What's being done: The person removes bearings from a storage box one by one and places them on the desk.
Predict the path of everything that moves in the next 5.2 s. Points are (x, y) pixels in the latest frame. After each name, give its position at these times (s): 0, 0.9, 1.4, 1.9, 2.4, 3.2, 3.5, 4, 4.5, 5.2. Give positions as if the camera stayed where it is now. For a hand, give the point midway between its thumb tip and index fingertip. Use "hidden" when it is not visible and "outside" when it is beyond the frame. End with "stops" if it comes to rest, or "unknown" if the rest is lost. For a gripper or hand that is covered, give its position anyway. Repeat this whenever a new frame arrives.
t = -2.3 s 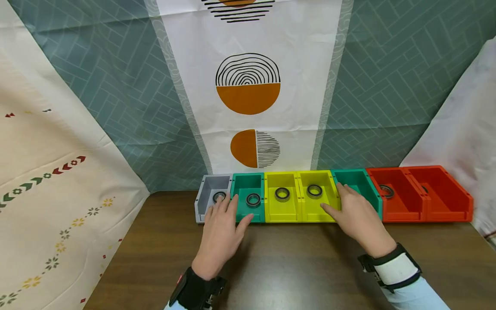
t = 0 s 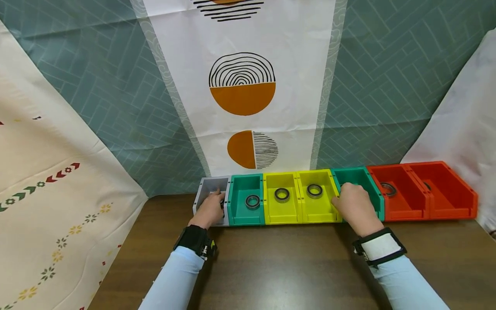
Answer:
black and silver ring bearing: (221, 202) (214, 196) (210, 193) (214, 191) (224, 196) (229, 227) (230, 234) (232, 242) (230, 239) (226, 243)
left hand: (222, 200) (216, 203) (215, 196) (215, 191) (227, 195) (233, 226) (234, 235) (232, 242) (233, 241) (247, 198)

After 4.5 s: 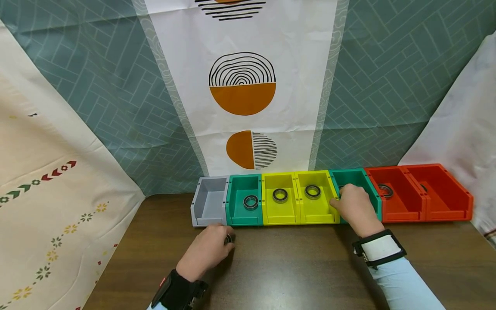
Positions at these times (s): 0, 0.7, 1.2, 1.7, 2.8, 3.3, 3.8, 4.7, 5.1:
black and silver ring bearing: (250, 202) (250, 202) (250, 202) (250, 202) (256, 203) (256, 205) (255, 206) (241, 200) (239, 200)
left hand: (231, 242) (246, 198) (251, 191) (253, 194) (255, 202) (255, 207) (255, 201) (244, 199) (242, 198)

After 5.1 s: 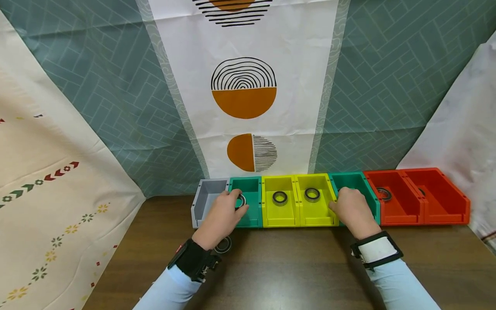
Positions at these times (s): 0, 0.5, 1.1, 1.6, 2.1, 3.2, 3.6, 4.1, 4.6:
black and silver ring bearing: (239, 201) (238, 208) (246, 227) (252, 239) (254, 243) (252, 246) (251, 244) hidden hidden
left hand: (242, 200) (243, 206) (249, 227) (255, 240) (256, 247) (254, 253) (257, 242) (269, 210) (278, 195)

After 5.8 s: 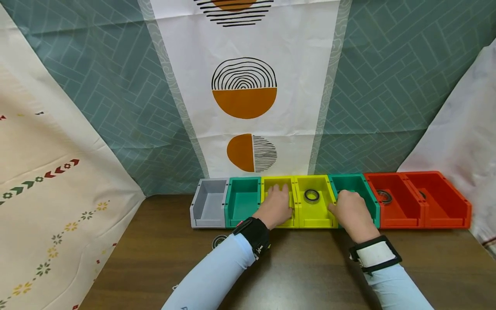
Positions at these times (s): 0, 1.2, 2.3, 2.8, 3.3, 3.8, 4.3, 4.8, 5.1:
black and silver ring bearing: hidden hidden hidden (281, 194) (272, 192) (265, 209) (265, 222) (268, 232) (272, 238)
left hand: (287, 199) (287, 208) (287, 208) (286, 205) (275, 192) (268, 210) (269, 221) (274, 234) (276, 240)

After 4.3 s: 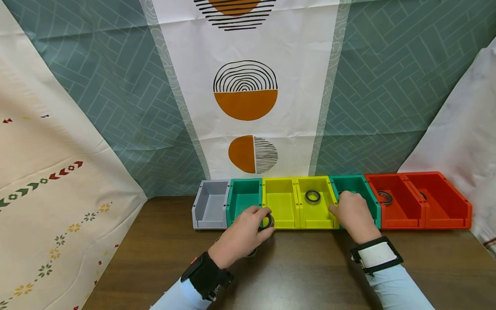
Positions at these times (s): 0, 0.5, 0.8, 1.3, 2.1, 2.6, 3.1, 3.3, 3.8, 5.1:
black and silver ring bearing: (267, 222) (270, 232) (273, 238) (277, 248) (279, 251) (278, 251) stops
left hand: (270, 222) (275, 235) (278, 241) (281, 251) (281, 256) (281, 255) (265, 208) (259, 199) (262, 202) (262, 205)

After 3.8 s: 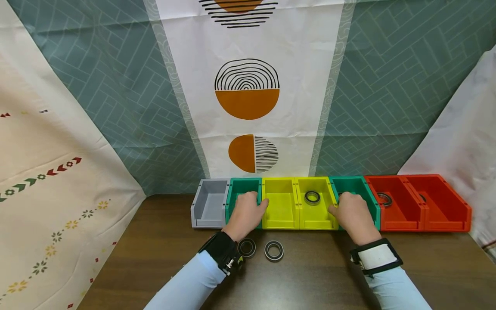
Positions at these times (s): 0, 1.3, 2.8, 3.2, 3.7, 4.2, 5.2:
right hand: (333, 209) (308, 194) (303, 200) (304, 205) (304, 207) (304, 211) (310, 199)

